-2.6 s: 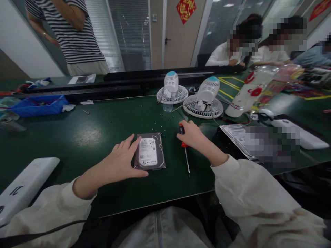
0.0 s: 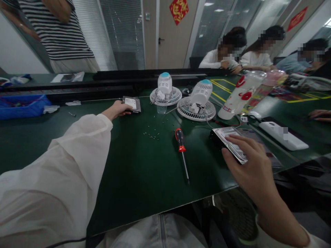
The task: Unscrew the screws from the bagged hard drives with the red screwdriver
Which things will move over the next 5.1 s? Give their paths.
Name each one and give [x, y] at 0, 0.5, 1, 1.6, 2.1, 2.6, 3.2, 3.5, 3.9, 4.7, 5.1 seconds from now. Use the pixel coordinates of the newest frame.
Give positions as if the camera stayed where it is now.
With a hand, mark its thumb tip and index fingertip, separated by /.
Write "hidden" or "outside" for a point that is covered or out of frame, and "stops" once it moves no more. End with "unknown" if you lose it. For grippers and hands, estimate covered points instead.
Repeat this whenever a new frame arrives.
dark hard drive with white label: [232, 143] [233, 140] [232, 139] [190, 139] [147, 169] [145, 174] [146, 169] stops
left hand: [134, 109]/[130, 105] [135, 115]/[126, 108] [137, 114]/[127, 107] [143, 119]/[139, 122] [143, 154]/[144, 156] [144, 149]/[148, 152] [145, 146]/[148, 147] [141, 141]/[147, 145] [125, 128]/[135, 133] [129, 131]/[136, 136] [129, 131]/[136, 135]
right hand: [225, 147]/[224, 136] [223, 147]/[242, 128] [223, 147]/[242, 132] [185, 156]/[199, 123] [141, 185]/[151, 150] [126, 179]/[146, 147] [156, 133]/[155, 133] [150, 139]/[151, 133] [148, 140]/[148, 134] [156, 143]/[156, 144] [157, 143]/[156, 144]

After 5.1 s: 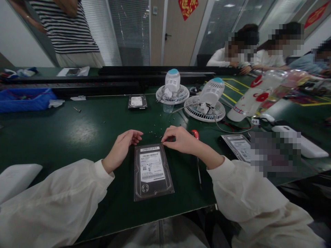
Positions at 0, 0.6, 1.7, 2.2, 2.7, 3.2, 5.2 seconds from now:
left hand: [135, 130]/[142, 135] [148, 138]/[152, 139] stops
right hand: [164, 143]/[162, 144] [163, 142]/[160, 144] [154, 142]/[155, 138] [159, 136]/[160, 138] [157, 142]/[157, 143] [156, 140]/[156, 140] [156, 140]/[156, 140]

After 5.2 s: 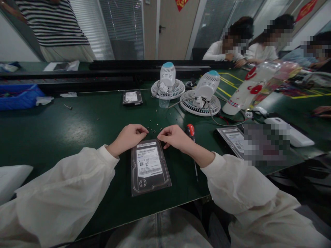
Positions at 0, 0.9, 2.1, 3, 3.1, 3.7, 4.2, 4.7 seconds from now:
red and black screwdriver: [193, 147] [193, 145] [174, 101] [168, 104] stops
left hand: [146, 134]/[149, 134] [148, 131]/[149, 133] [158, 140]/[160, 139] stops
right hand: [152, 136]/[153, 136] [179, 135]/[191, 124] [163, 98]/[166, 65] [158, 100]/[159, 62] [154, 102]/[150, 60] [159, 84]/[151, 69] [153, 85]/[151, 73] [162, 79]/[147, 57]

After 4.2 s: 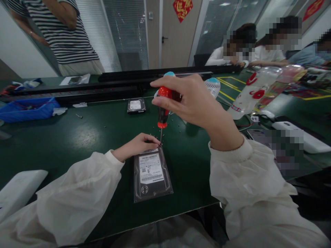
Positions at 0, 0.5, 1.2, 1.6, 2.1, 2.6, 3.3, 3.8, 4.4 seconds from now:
right hand: [151, 99]/[150, 87] [159, 93]/[146, 74] [156, 97]/[146, 79] [157, 95]/[141, 79] [157, 98]/[145, 83] [151, 105]/[146, 87] [156, 99]/[140, 83] [156, 98]/[139, 86] [154, 96]/[142, 83]

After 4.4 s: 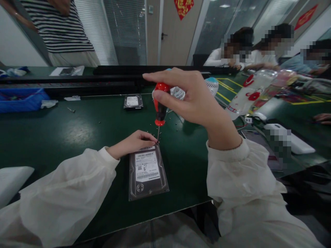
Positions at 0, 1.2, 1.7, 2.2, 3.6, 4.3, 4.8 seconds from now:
right hand: [154, 91]/[141, 76] [158, 90]/[148, 80] [155, 97]/[151, 83] [159, 92]/[154, 85] [159, 88]/[146, 78] [160, 83]/[156, 89] [156, 85]/[154, 87]

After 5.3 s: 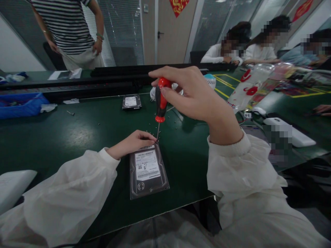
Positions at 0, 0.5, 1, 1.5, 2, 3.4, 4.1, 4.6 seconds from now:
right hand: [159, 86]/[148, 82] [153, 88]/[146, 80] [151, 87]/[162, 96] [158, 82]/[151, 86] [155, 84]/[156, 92] [156, 87]/[145, 81] [159, 84]/[141, 72] [154, 89]/[145, 80]

